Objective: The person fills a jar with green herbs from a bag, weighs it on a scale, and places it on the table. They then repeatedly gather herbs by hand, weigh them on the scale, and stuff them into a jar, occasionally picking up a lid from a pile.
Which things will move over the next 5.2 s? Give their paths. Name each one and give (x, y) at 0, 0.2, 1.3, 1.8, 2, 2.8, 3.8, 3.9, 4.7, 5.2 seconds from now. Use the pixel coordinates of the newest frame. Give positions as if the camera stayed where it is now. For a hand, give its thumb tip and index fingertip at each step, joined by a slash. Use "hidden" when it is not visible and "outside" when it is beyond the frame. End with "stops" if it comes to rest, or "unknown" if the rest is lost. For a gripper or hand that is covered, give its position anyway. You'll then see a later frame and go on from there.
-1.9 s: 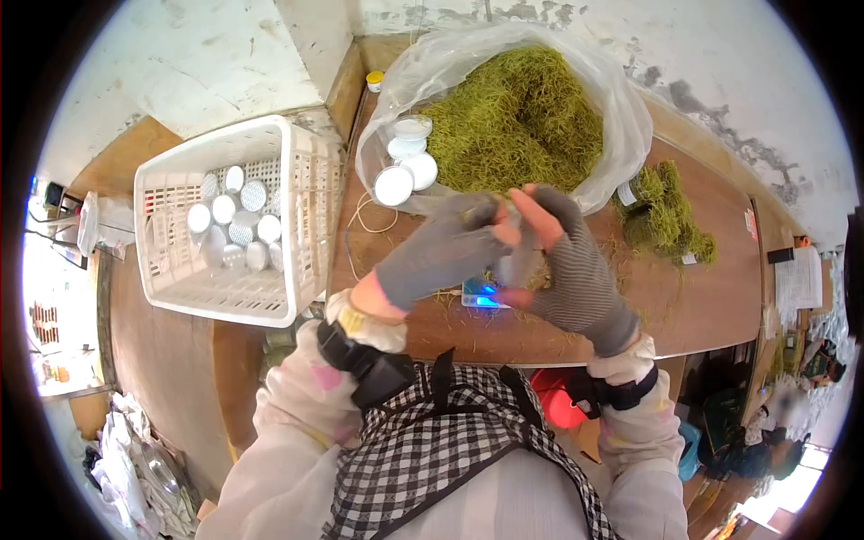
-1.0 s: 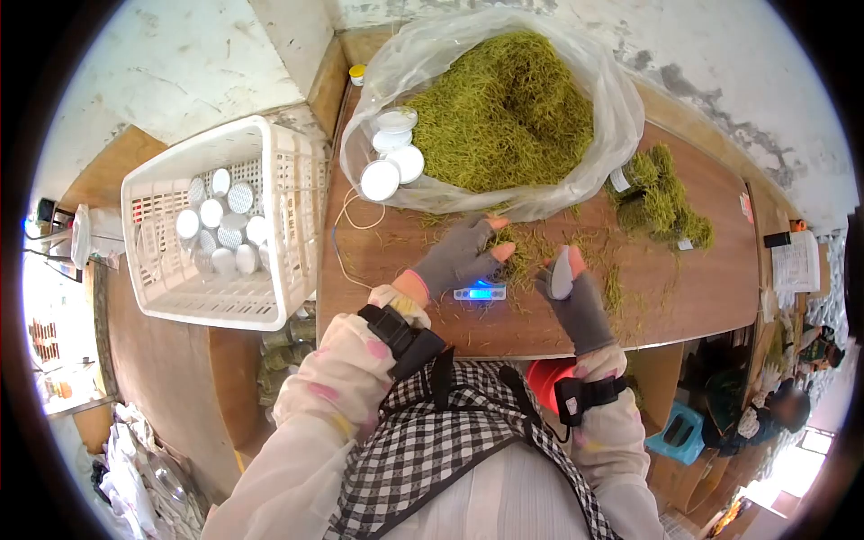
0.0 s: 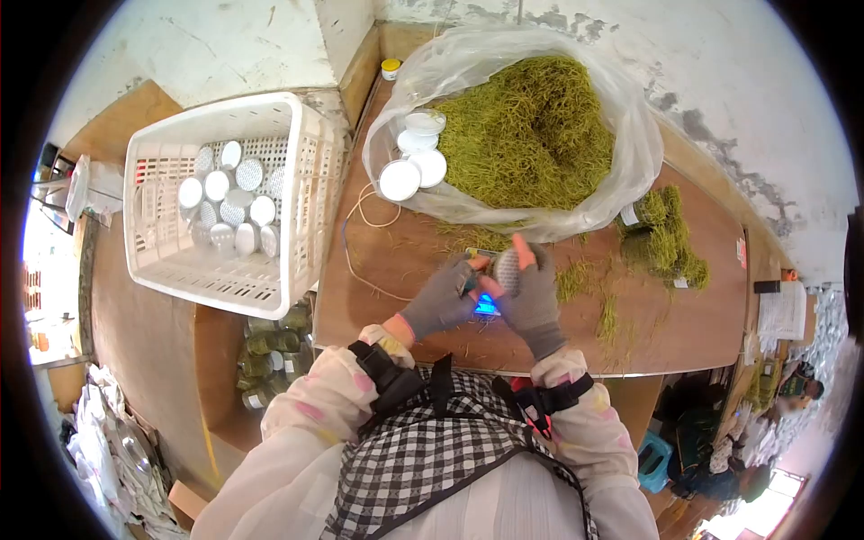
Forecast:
clear jar of green herbs: (482, 273) (475, 275) (489, 328) (424, 326) (397, 328) hidden hidden hidden hidden hidden
round silver jar lid: (506, 270) (493, 277) hidden (485, 306) (461, 308) hidden hidden hidden hidden hidden
clear jar of green herbs: (655, 248) (655, 248) (655, 248) (655, 248) (655, 248) (655, 248) (581, 274) (539, 273) (502, 265) (502, 265)
left hand: (475, 287)/(483, 251) (471, 284)/(474, 251) (495, 361)/(483, 303) (421, 339)/(373, 281) (359, 327)/(349, 288) (342, 368)/(326, 352) (391, 334)/(375, 310) (394, 329)/(379, 304) (374, 329)/(358, 306) (434, 304)/(426, 267)
right hand: (488, 279)/(520, 233) (484, 290)/(499, 243) (523, 247)/(467, 251) (481, 264)/(446, 251) (447, 278)/(431, 268) (559, 278)/(564, 260) (574, 284)/(623, 247) (536, 291)/(585, 241) (533, 348)/(540, 319) (538, 320)/(556, 285)

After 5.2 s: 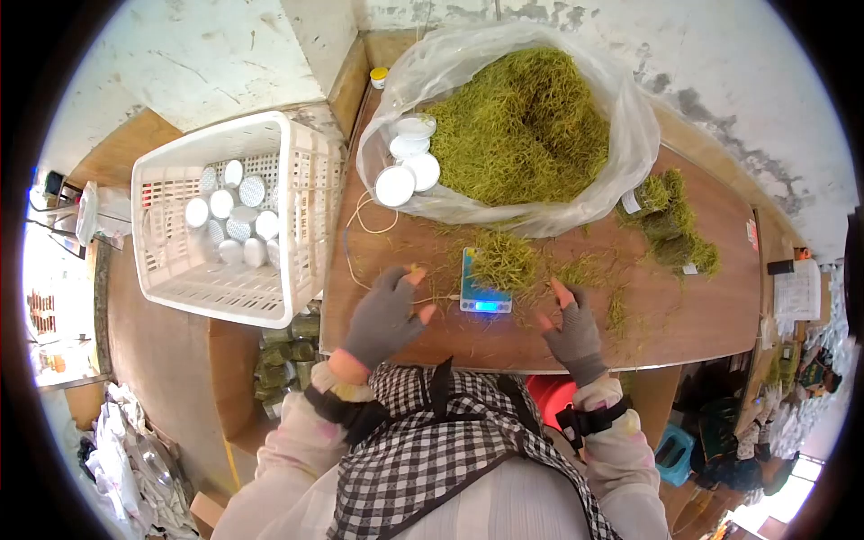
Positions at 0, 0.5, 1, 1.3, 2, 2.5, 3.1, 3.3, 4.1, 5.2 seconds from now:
handful of green herbs: hidden hidden hidden hidden (581, 160) (512, 258) (509, 250) hidden hidden hidden
left hand: (429, 305)/(419, 269) (493, 272)/(490, 260) (494, 270)/(491, 245) (449, 280)/(436, 245) (460, 297)/(454, 263) (494, 280)/(505, 243) (493, 268)/(497, 249) (492, 269)/(498, 242) (375, 316)/(368, 295) (496, 292)/(500, 253)
right hand: (539, 316)/(554, 279) (515, 273)/(512, 253) (519, 168)/(554, 157) (512, 158)/(539, 153) (572, 176)/(585, 175) (518, 273)/(518, 250) (509, 268)/(515, 259) (527, 275)/(531, 257) (503, 341)/(489, 317) (531, 268)/(538, 257)

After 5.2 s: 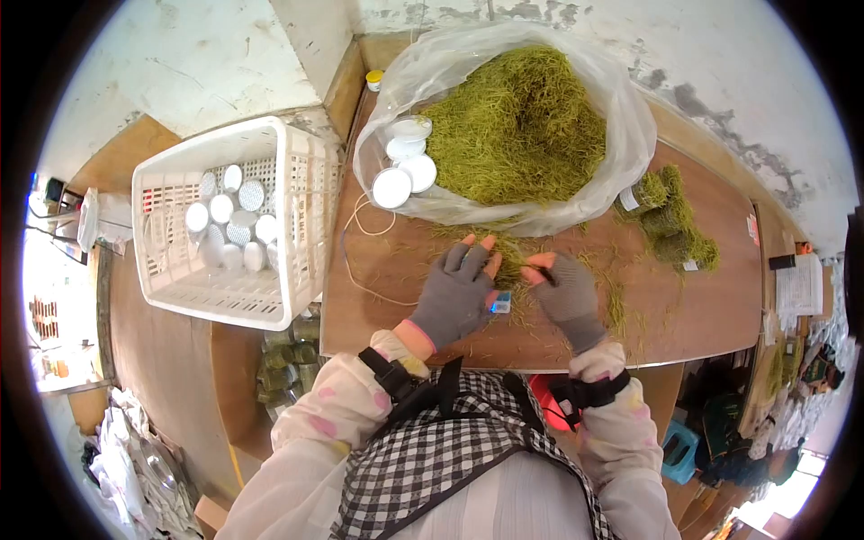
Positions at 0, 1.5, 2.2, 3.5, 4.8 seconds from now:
round silver jar lid: (391, 188) (391, 188) (391, 188) (393, 186) (517, 230)
left hand: (493, 291)/(496, 253) (458, 299)/(442, 255) (494, 288)/(492, 248) (395, 205)/(390, 193) (489, 281)/(455, 235)
right hand: (527, 267)/(534, 256) (534, 306)/(546, 274) (506, 277)/(509, 259) (591, 297)/(590, 289) (495, 230)/(513, 208)

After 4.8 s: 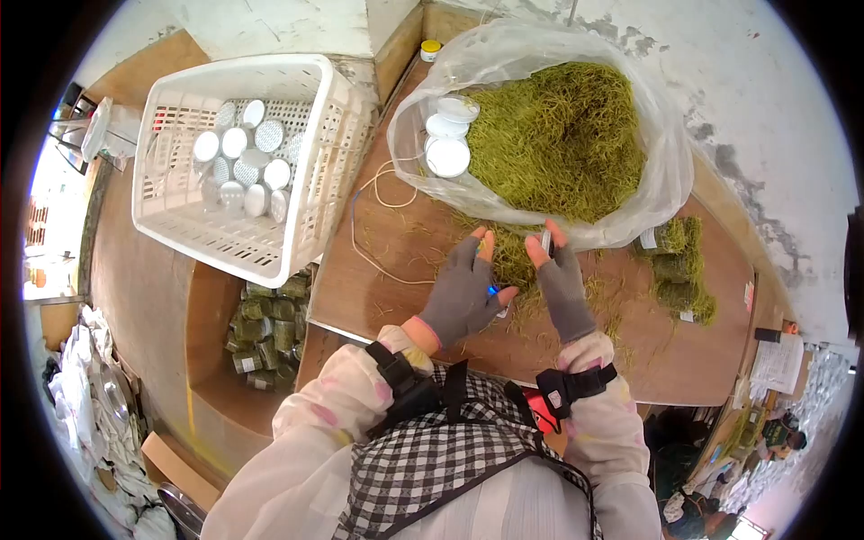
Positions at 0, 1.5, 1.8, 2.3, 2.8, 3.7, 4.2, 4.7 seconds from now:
clear jar of green herbs: (512, 263) (487, 270) (500, 271) (506, 291) (480, 278) (442, 283) (258, 326) hidden
round silver jar lid: (547, 243) (525, 270) (566, 271) (565, 298) (557, 304) (486, 282) hidden hidden
left hand: (508, 288)/(486, 232) (440, 248)/(453, 240) (471, 293)/(443, 234) (500, 331)/(475, 253) (470, 317)/(447, 240) (397, 272)/(409, 264) (278, 326)/(240, 312) (355, 335)/(323, 302)
right hand: (528, 238)/(546, 219) (487, 287)/(518, 218) (596, 230)/(530, 202) (536, 273)/(526, 225) (551, 284)/(556, 252) (475, 257)/(460, 242) (652, 255)/(681, 253) (652, 234)/(684, 226)

